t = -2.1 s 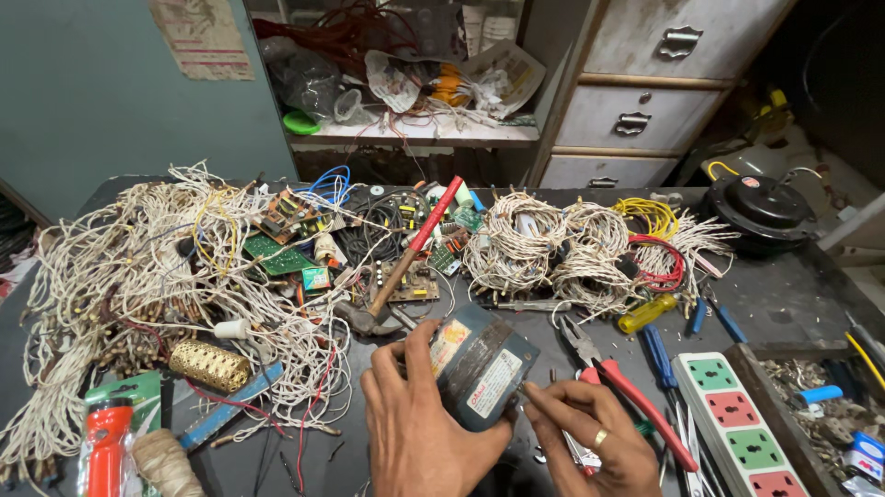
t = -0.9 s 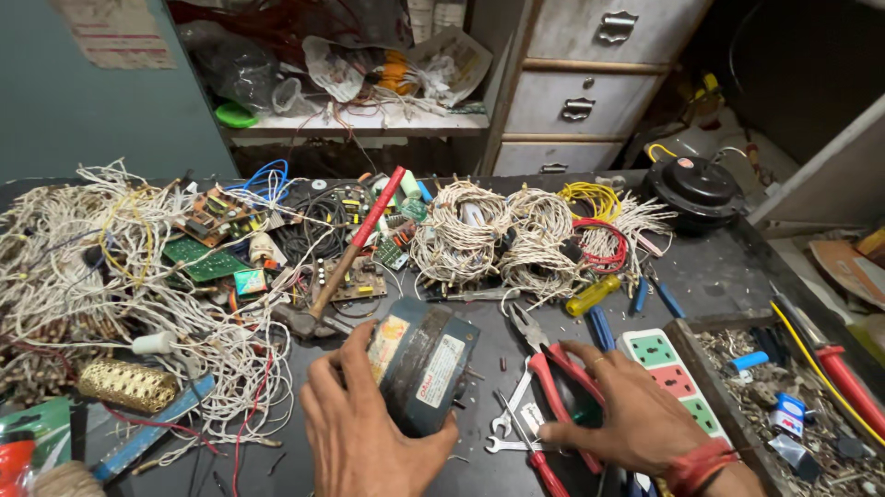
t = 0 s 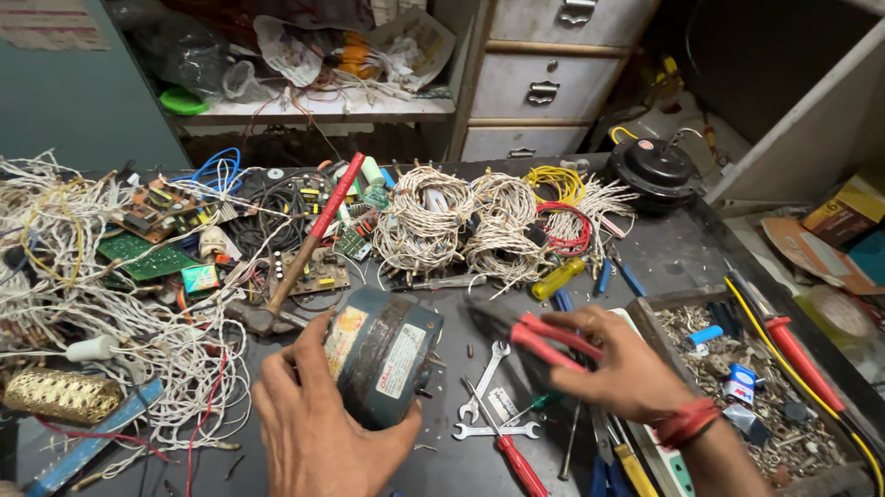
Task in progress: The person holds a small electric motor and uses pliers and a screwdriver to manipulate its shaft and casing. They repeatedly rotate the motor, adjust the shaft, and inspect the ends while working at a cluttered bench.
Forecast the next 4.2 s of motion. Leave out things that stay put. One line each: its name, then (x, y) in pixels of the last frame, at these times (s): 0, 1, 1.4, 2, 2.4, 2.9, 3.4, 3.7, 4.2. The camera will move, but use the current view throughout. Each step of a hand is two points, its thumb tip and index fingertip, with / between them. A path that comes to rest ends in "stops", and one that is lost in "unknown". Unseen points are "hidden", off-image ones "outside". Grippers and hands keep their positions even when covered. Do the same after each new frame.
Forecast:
right hand: (562, 375)/(551, 313) (506, 372)/(509, 366) (465, 380)/(462, 358) (463, 376)/(461, 356) (465, 361)/(457, 366) (461, 359)/(462, 375) (468, 359)/(466, 387) (459, 352)/(460, 385) (493, 337)/(460, 381)

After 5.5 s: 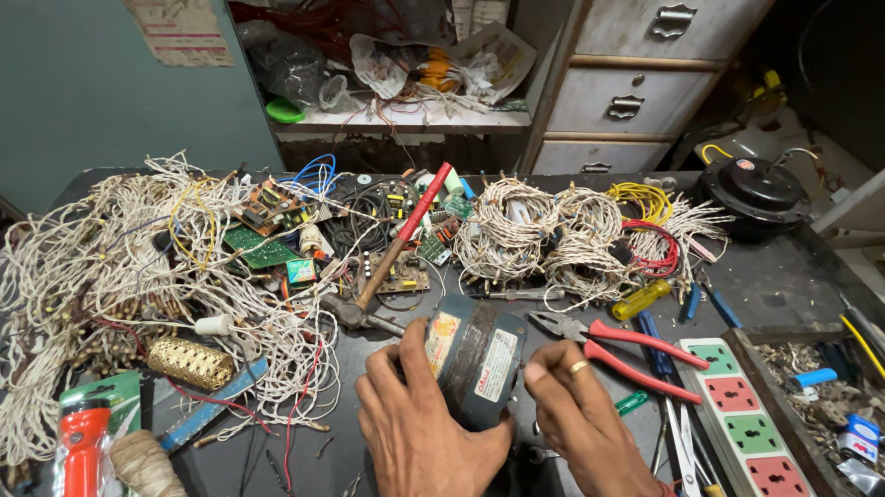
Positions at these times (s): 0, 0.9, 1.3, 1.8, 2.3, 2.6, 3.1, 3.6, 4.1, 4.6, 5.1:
blue-gray electric motor: (476, 360) (476, 362) (477, 361) (478, 383) (475, 366) stops
left hand: (501, 412)/(412, 308) (502, 415)/(412, 308) (500, 416)/(412, 309) (505, 428)/(419, 330) stops
right hand: (537, 360)/(536, 393) (548, 361)/(549, 405) (548, 360)/(538, 398) (543, 370)/(539, 403) (540, 365)/(539, 393) (537, 361)/(540, 401) (536, 357)/(537, 399) (535, 365)/(534, 395) (531, 361)/(533, 392) (529, 364)/(528, 393) (526, 375)/(527, 388)

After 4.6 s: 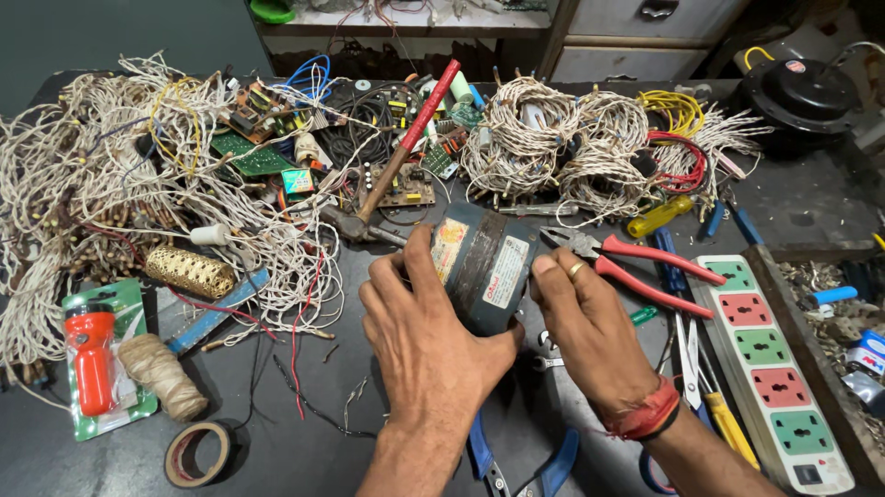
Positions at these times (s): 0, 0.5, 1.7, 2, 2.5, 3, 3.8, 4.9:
blue-gray electric motor: (481, 268) (482, 267) (482, 265) (481, 260) (470, 270) (471, 276) (450, 265) (453, 262)
long thin metal bolt: (665, 351) (665, 351) (665, 351) (665, 351) (665, 351) (665, 351) (665, 351) (653, 373)
left hand: (507, 324)/(420, 221) (509, 324)/(419, 224) (506, 322)/(420, 223) (503, 320)/(419, 218) (481, 333)/(419, 210) (426, 325)/(421, 215) (478, 298)/(396, 208) (476, 291)/(400, 208)
right hand: (543, 266)/(540, 296) (539, 276)/(540, 291) (544, 272)/(539, 290) (547, 260)/(546, 289) (552, 267)/(536, 256) (516, 350)/(538, 229) (618, 269)/(611, 257) (666, 375)/(666, 357)

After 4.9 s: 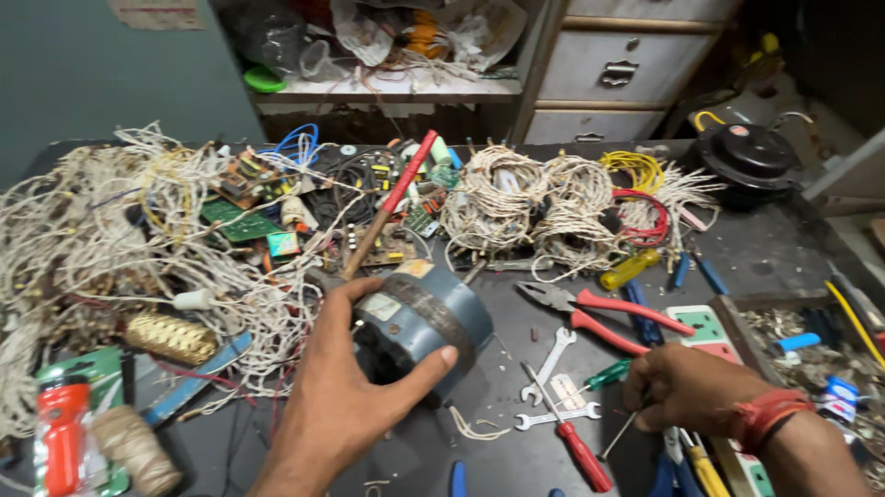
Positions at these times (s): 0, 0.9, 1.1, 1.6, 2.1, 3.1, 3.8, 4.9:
long thin metal bolt: (622, 429) (607, 416) (606, 417) (598, 275) (500, 273) (494, 285) (536, 286) (541, 284)
left hand: (445, 358)/(373, 277) (439, 390)/(356, 283) (442, 391)/(358, 280) (442, 392)/(361, 282) (440, 402)/(363, 279) (434, 414)/(368, 285) (405, 401)/(375, 283) (404, 401)/(376, 285)
right hand: (639, 429)/(638, 410) (638, 423)/(634, 402) (626, 421)/(624, 402) (608, 314)/(608, 290) (520, 277)/(559, 240) (515, 285)/(554, 245) (525, 295)/(565, 258) (527, 295)/(564, 258)

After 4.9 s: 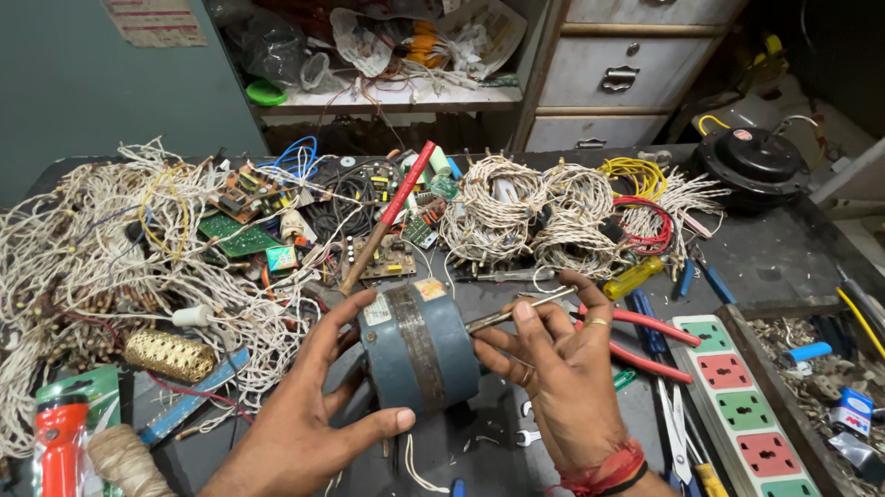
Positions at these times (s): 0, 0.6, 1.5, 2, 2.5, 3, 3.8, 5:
long thin metal bolt: (530, 305) (528, 307) (525, 316) (506, 320) (493, 328) (489, 328) (476, 343) (480, 347)
right hand: (526, 309)/(564, 270) (533, 299)/(562, 273) (531, 314)/(566, 280) (516, 321)/(532, 298) (523, 317)/(520, 303) (519, 319)/(512, 310) (496, 330)/(497, 361) (491, 329)/(508, 369)

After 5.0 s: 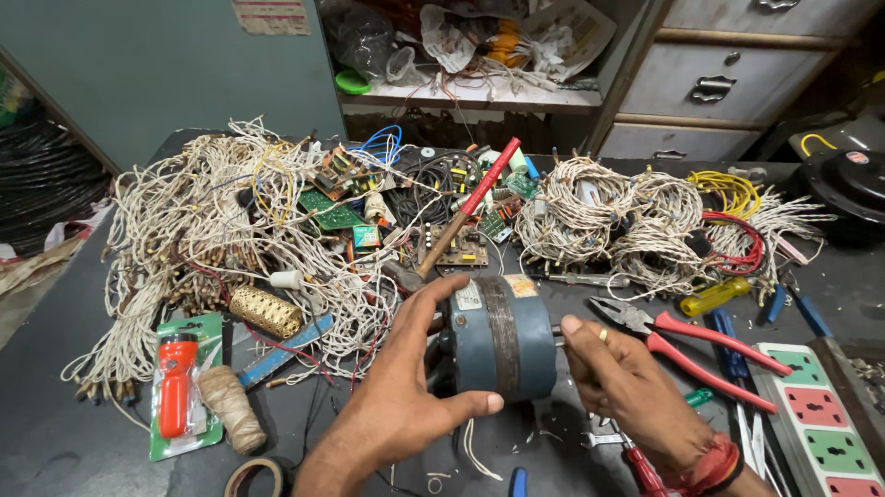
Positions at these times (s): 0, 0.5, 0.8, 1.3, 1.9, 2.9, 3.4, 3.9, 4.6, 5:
red-handled pliers: (673, 340) (673, 340) (673, 340) (673, 340) (673, 340) (673, 340) (673, 340) (673, 340) (667, 335) (687, 320)
left hand: (494, 409)/(462, 273) (497, 404)/(460, 270) (499, 406)/(461, 268) (504, 404)/(463, 270) (503, 403)/(458, 270) (503, 404)/(457, 271) (505, 405)/(460, 271) (501, 408)/(460, 272) (508, 400)/(452, 273) (510, 389)/(446, 268)
right hand: (573, 327)/(588, 369) (574, 325)/(579, 359) (571, 324)/(580, 364) (573, 329)/(577, 361) (573, 332)/(562, 339) (570, 344)/(555, 333) (572, 345)/(557, 338) (568, 354)/(553, 337) (658, 385)/(672, 307) (687, 353)/(701, 319)

